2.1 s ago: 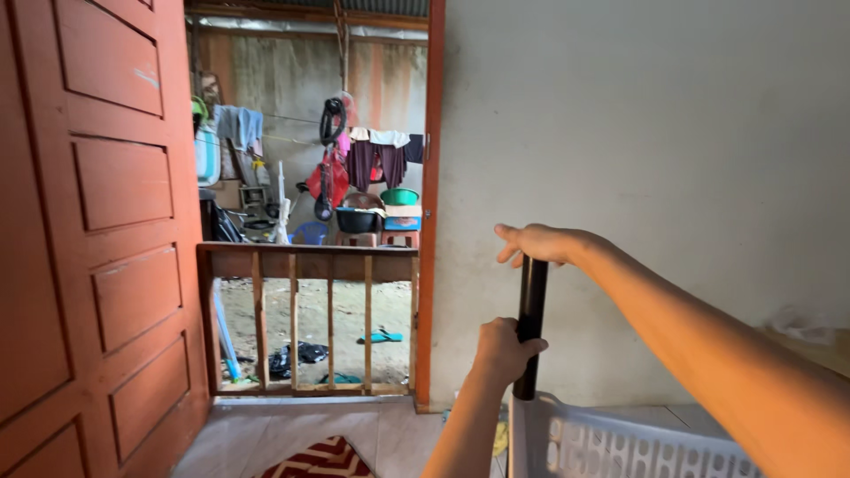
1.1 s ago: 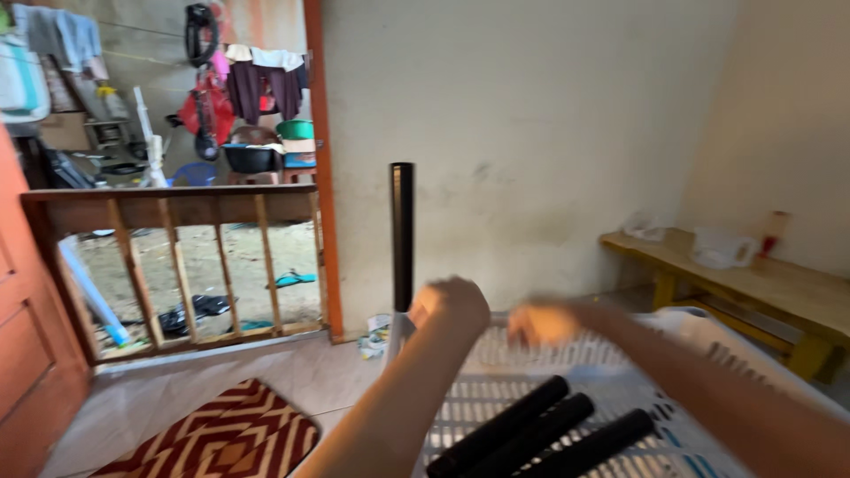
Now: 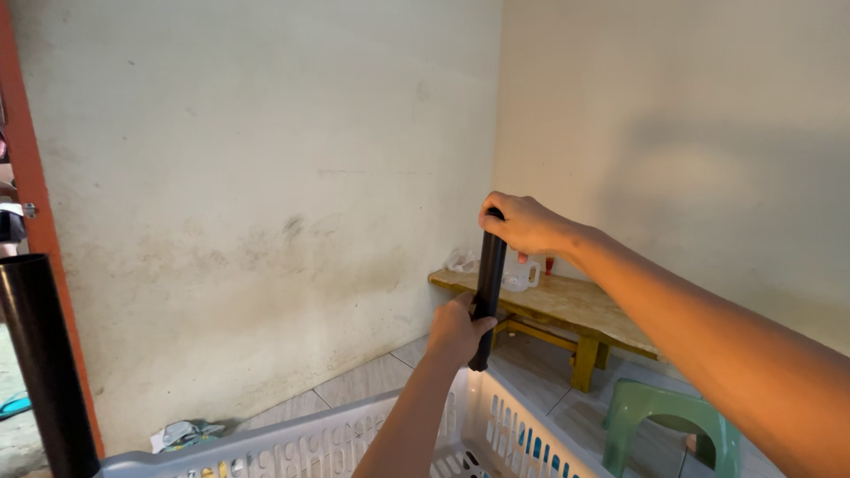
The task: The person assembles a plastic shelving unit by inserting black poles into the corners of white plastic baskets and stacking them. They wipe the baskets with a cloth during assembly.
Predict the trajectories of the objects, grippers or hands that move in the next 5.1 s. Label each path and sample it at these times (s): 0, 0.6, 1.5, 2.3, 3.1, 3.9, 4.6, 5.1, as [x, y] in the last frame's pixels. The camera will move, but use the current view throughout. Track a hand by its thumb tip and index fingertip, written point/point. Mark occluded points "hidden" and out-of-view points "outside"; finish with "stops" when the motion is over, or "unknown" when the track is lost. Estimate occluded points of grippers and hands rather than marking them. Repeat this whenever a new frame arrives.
black pole: [487, 289] [482, 296] [482, 308] [483, 292] stops
left hand: [493, 320]/[478, 301] [490, 336]/[470, 323] [475, 349]/[461, 339] outside outside outside outside unknown
right hand: [481, 219]/[485, 225] [460, 68]/[463, 93] [433, 226]/[458, 258] outside unknown

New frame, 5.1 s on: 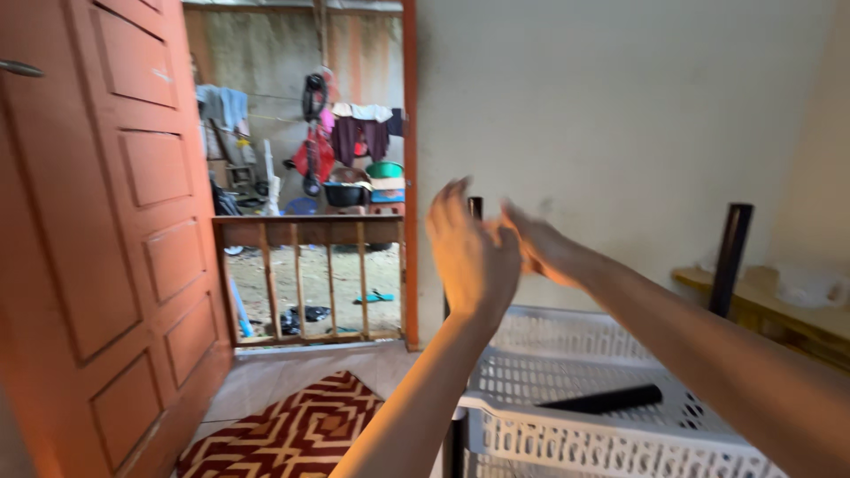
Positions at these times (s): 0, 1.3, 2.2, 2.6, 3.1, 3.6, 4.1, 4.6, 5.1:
black pole: [598, 401] outside outside outside outside outside hidden hidden hidden
left hand: [501, 229]/[471, 182] outside outside outside outside outside outside outside outside
right hand: [509, 207]/[479, 231] outside outside outside outside outside outside outside outside

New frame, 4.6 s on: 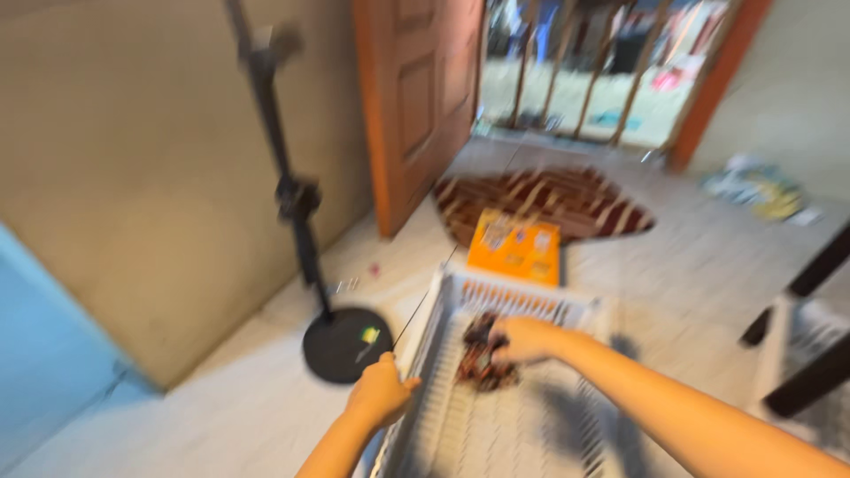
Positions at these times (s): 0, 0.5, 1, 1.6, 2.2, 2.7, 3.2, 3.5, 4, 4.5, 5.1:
white plastic basket: [498, 398] [483, 394] [608, 339] [727, 314] [578, 337] [578, 345] [588, 451] outside outside outside [556, 471]
dark patterned cloth: [483, 355] [403, 432] [455, 407] outside [549, 449] [606, 440] [553, 331] [556, 312] [571, 324] [676, 278] [686, 295]
left hand: [418, 380]/[388, 357] [384, 425]/[380, 375] [473, 318]/[484, 263] [531, 319]/[532, 240] [466, 339]/[458, 287] [480, 332]/[471, 295] [477, 397]/[488, 374] [466, 421]/[491, 385] [446, 423]/[482, 400] [424, 447]/[476, 416] [413, 447]/[460, 409]
right hand: [497, 364]/[496, 340] [431, 411]/[426, 397] [455, 380]/[454, 335] [515, 441]/[494, 410] [534, 464]/[531, 440] [612, 455]/[614, 427] [563, 354]/[539, 313] [548, 313]/[538, 289] [570, 323]/[547, 307] [672, 302]/[658, 272] [674, 300]/[660, 287]

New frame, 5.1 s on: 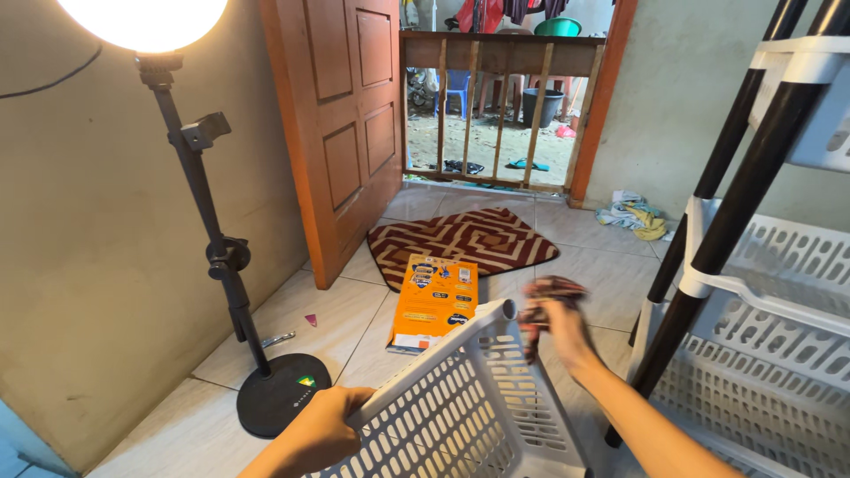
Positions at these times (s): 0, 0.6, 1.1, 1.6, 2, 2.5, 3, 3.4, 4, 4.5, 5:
white plastic basket: [445, 425] [447, 339] [466, 359] [451, 363] [394, 345] [361, 350] [346, 366] [440, 426] outside outside outside
dark patterned cloth: [547, 305] [448, 155] [475, 270] [548, 241] [486, 174] [465, 245] [556, 396] [607, 352] [527, 423] [402, 459] [445, 455]
left hand: [355, 437]/[389, 406] [439, 229]/[404, 137] [398, 272]/[389, 213] [354, 286]/[351, 241] [416, 242]/[420, 200] [396, 220]/[415, 204] [332, 225]/[348, 216] [293, 377]/[300, 370] outside/[280, 447] [304, 476]/[290, 432] [306, 477]/[303, 430]
right hand: [539, 310]/[532, 302] [444, 185]/[444, 153] [466, 288]/[473, 260] [533, 256]/[556, 236] [475, 191]/[473, 166] [448, 254]/[454, 221] [539, 395]/[538, 391] [597, 349]/[598, 347] [525, 412]/[535, 399] [382, 477]/[375, 465] [452, 462]/[435, 452]

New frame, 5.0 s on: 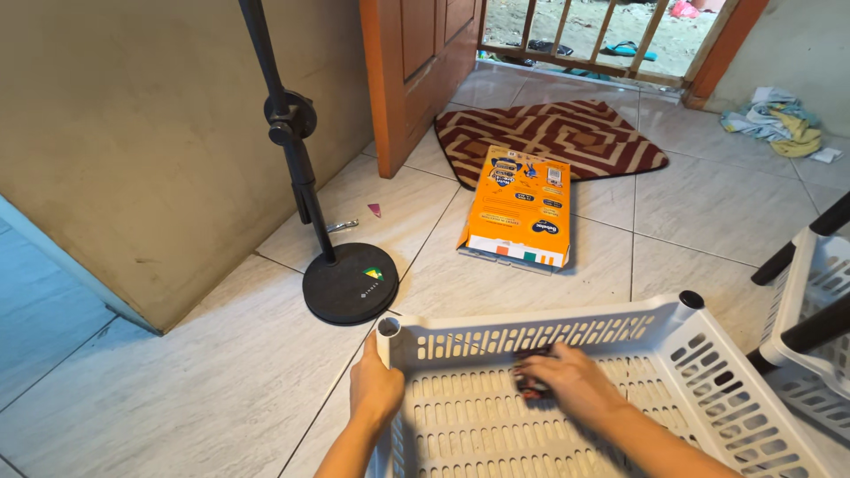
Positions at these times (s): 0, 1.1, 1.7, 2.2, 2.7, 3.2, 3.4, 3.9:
dark patterned cloth: [534, 373] [430, 432] [429, 386] [445, 381] [445, 429] [472, 393] [425, 380] outside
left hand: [385, 375]/[380, 326] [386, 370]/[378, 323] [384, 374]/[372, 327] [391, 368]/[375, 322] [381, 368]/[371, 321] [400, 377]/[354, 360] [392, 453]/[361, 416] [393, 402]/[384, 373]
right hand: [541, 381]/[523, 369] [428, 448]/[416, 434] [420, 408]/[407, 395] [421, 384]/[419, 362] [425, 456]/[415, 447] [466, 388]/[471, 372] [430, 393]/[426, 379] outside/[396, 471]

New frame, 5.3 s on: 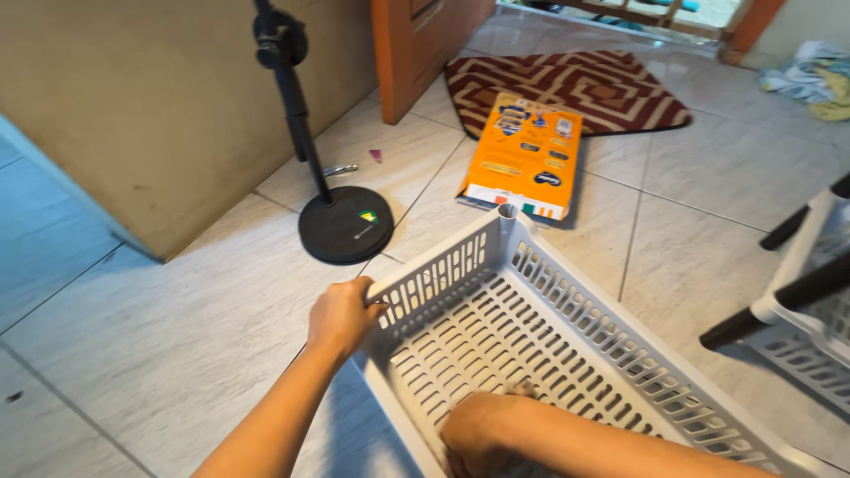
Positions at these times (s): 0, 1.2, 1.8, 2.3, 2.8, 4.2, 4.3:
white plastic basket: [531, 378] [524, 347] [523, 353] [539, 349] [546, 330] [556, 324] [561, 325]
dark patterned cloth: [505, 405] [480, 288] [530, 309] [460, 300] [465, 258] [451, 282] [455, 284]
left hand: [386, 303]/[373, 287] [397, 263]/[377, 265] [402, 272]/[371, 270] [401, 272]/[369, 270] [413, 298]/[379, 283] [395, 290]/[371, 282] [399, 274]/[375, 271]
right hand: [469, 452]/[464, 449] [480, 302]/[473, 287] [532, 292]/[522, 274] [456, 312]/[445, 303] [451, 283]/[444, 257] [450, 297]/[446, 286] [437, 316]/[432, 301]

